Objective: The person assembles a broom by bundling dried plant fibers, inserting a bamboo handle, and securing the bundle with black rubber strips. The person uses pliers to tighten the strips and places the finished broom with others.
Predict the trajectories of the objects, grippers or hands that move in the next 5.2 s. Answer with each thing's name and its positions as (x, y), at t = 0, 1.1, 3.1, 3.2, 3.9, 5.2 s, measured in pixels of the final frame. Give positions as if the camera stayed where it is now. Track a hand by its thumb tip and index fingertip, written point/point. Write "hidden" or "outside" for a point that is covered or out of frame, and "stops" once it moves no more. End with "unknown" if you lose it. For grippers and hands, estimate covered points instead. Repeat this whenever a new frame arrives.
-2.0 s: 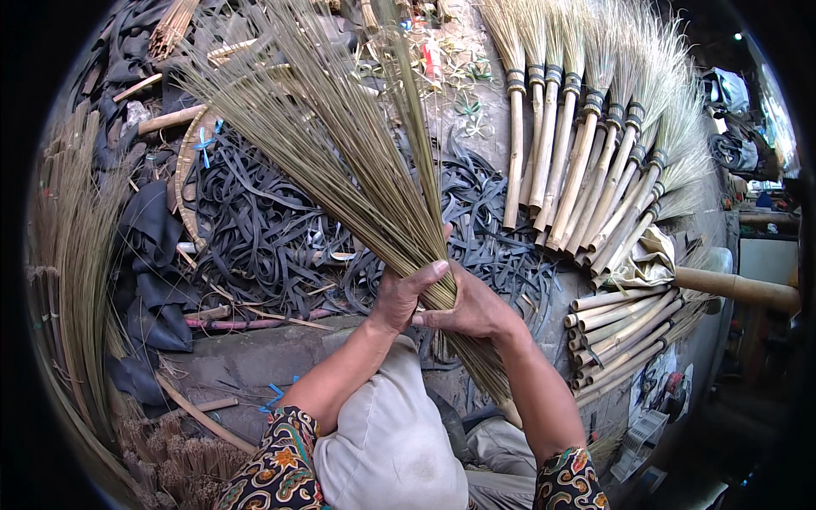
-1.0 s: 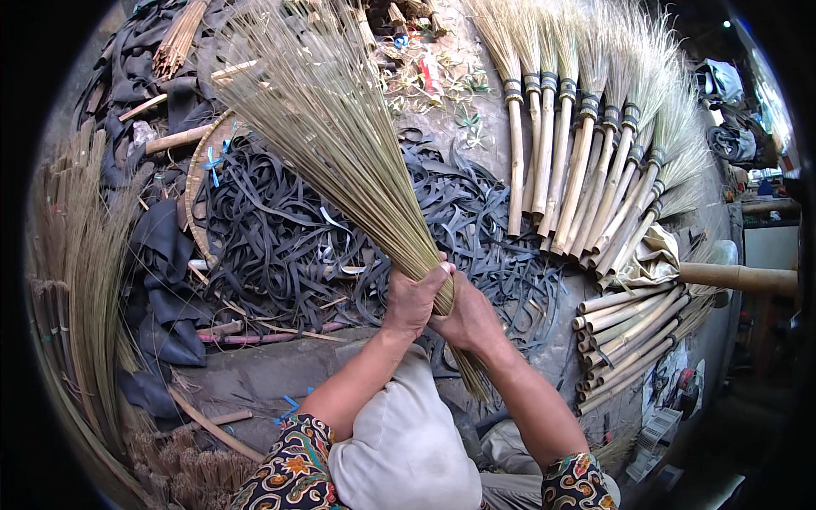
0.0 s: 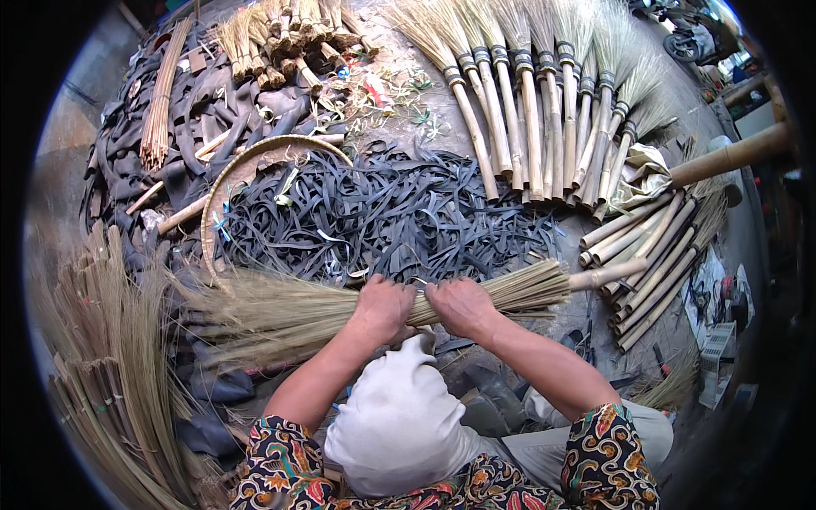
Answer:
grass fiber broom with bamboo handle: (402, 306) (413, 307) (429, 325) (429, 327) (432, 312) (436, 311)
left hand: (416, 321)/(410, 292) (421, 320)/(409, 304) (454, 335)/(450, 317) (455, 337)/(454, 319) (453, 319)/(447, 312) (470, 319)/(448, 306)
right hand: (447, 307)/(442, 296) (519, 294)/(521, 290) (463, 315)/(467, 305) (466, 309)/(468, 302) (454, 276)/(465, 293) (476, 305)/(470, 294)

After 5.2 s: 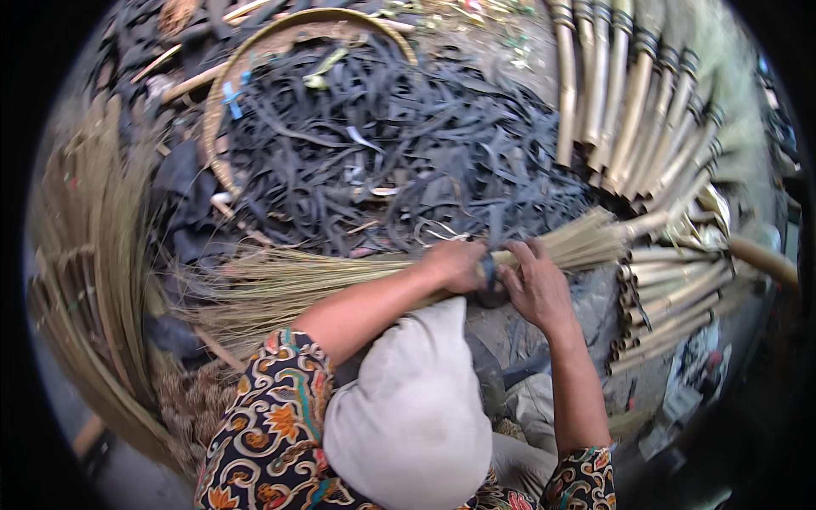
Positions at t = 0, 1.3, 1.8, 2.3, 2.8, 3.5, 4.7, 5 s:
grass fiber broom with bamboo handle: (459, 268) (461, 267) (451, 273) (449, 273) (457, 258) (434, 255) (444, 261) (444, 259)
long knife with red and white handle: (588, 400) (588, 400) (588, 400) (588, 400) (585, 397) (640, 396) (537, 299) (534, 303)
black rubber strip: (488, 272) (493, 262) (471, 268) (460, 266) hidden hidden hidden hidden
left hand: (494, 292)/(472, 263) (498, 282)/(478, 262) (477, 285)/(466, 275) (475, 280)/(463, 254) (470, 281)/(469, 245) (441, 275)/(444, 241) (452, 284)/(450, 250) (454, 285)/(452, 251)
right hand: (507, 281)/(505, 265) (500, 285)/(506, 282) (469, 293)/(478, 296) (443, 297)/(444, 303) (575, 378)/(571, 383) (607, 372)/(605, 374) (529, 316)/(528, 318) (522, 319)/(521, 321)

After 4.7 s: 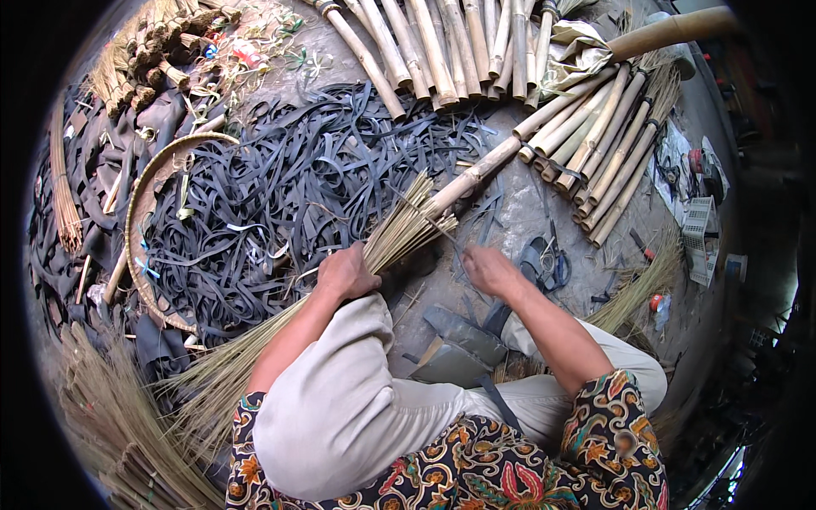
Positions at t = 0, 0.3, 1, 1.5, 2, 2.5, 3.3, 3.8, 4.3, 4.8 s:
long knife with red and white handle: (451, 240) (449, 245) (452, 249) (459, 237) (413, 253) (473, 219) (465, 233) (435, 257) (467, 238) (470, 219)
left hand: (375, 281)/(357, 257) (378, 281)/(360, 255) (389, 283)/(384, 267) (387, 283)/(381, 261) (385, 281)/(363, 254) (389, 281)/(387, 251) (391, 283)/(389, 257) (392, 281)/(380, 255) (393, 281)/(389, 265) (393, 279)/(388, 261)
right hand: (466, 257)/(469, 259) (459, 264)/(464, 266) (461, 268)/(464, 272) (470, 252)/(477, 254) (440, 275)/(448, 278) (471, 254)/(473, 259) (477, 246)/(486, 251) (451, 270)/(457, 274) (476, 249)/(482, 252) (474, 255)/(474, 263)

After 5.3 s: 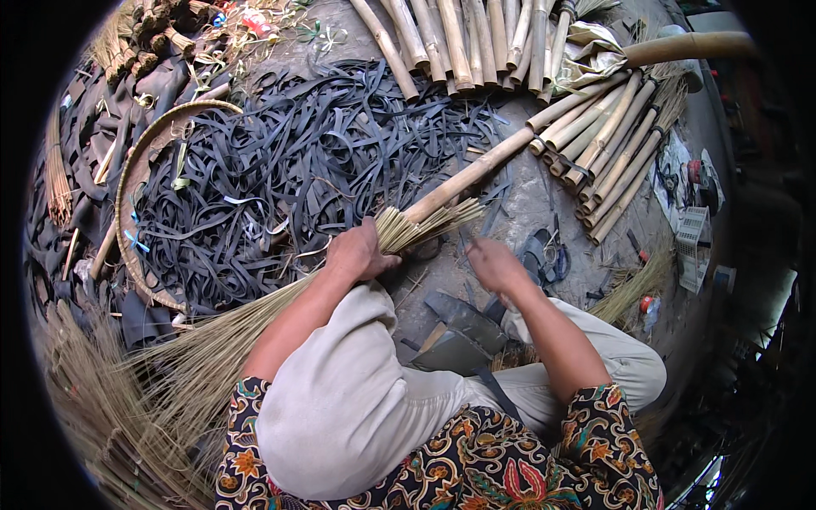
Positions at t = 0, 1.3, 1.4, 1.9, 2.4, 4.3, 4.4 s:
long knife with red and white handle: (464, 229) (438, 236) (440, 241) (462, 221) (487, 178) (452, 214) (464, 199)
left hand: (394, 259)/(365, 236) (397, 259)/(385, 235) (397, 259)/(375, 232) (398, 261)/(386, 234) (395, 259)/(378, 236) (395, 264)/(388, 238) (395, 263)/(387, 238)
right hand: (469, 247)/(472, 255) (448, 258)/(454, 264) (447, 256)/(453, 264) (472, 234)/(480, 243) (485, 217)/(485, 233) (451, 247)/(460, 259) (469, 222)/(476, 243)

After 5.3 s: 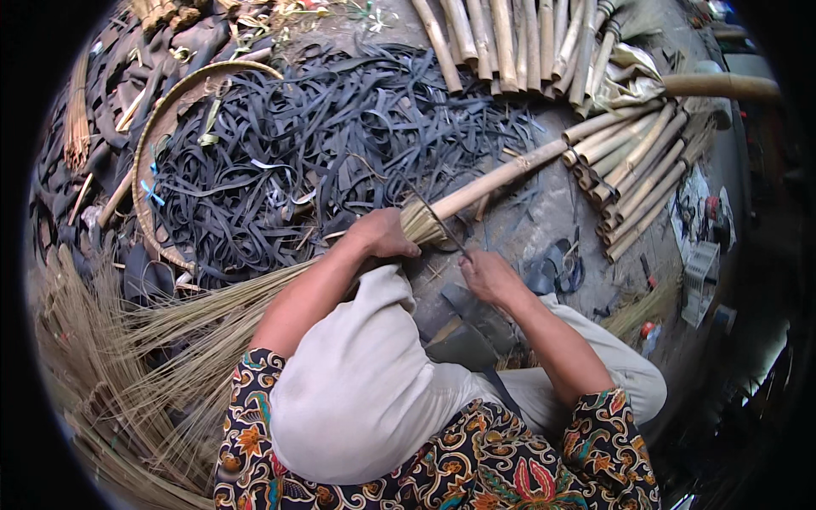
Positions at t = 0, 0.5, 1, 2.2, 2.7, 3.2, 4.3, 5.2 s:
grass fiber broom with bamboo handle: (385, 235) (405, 231) (397, 218) (399, 228) (398, 226) (400, 229) (394, 228) (390, 235)
long knife with red and white handle: (444, 227) (462, 218) (466, 210) (468, 232) (472, 224) (455, 223) (453, 230) (391, 191)
left hand: (409, 255)/(399, 235) (433, 247)/(425, 228) (420, 228)/(419, 208) (426, 243)/(421, 227) (427, 242)/(420, 227) (424, 246)/(418, 229) (422, 244)/(417, 226) (409, 244)/(401, 231)
right hand: (463, 256)/(469, 262) (477, 244)/(480, 250) (481, 247)/(481, 253) (477, 253)/(483, 262) (476, 248)/(482, 256) (473, 257)/(477, 261) (465, 259)/(470, 262) (427, 234)/(434, 228)

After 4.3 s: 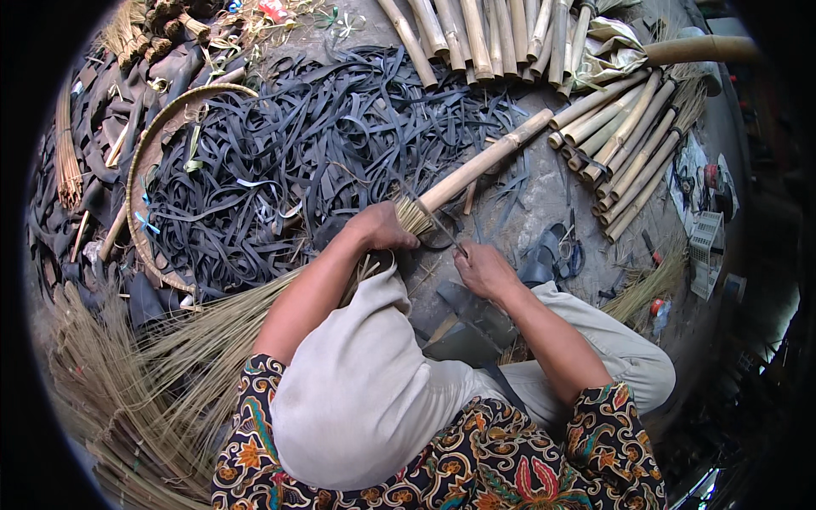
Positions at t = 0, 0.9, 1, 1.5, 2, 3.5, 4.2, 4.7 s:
long knife with red and white handle: (441, 227) (377, 196) (377, 192) (376, 202) (375, 206) (447, 227) (444, 224) (442, 211)
left hand: (412, 244)/(405, 226) (398, 245)/(390, 233) (399, 243)/(392, 235) (404, 246)/(402, 234) (404, 250)/(395, 232) (413, 243)/(399, 228) (401, 244)/(380, 220) (403, 239)/(380, 220)
right hand: (456, 255)/(463, 257) (413, 234)/(420, 228) (411, 235)/(420, 227) (419, 234)/(423, 225) (429, 222)/(432, 210) (454, 253)/(459, 255) (450, 251)/(456, 251) (450, 245)/(456, 247)

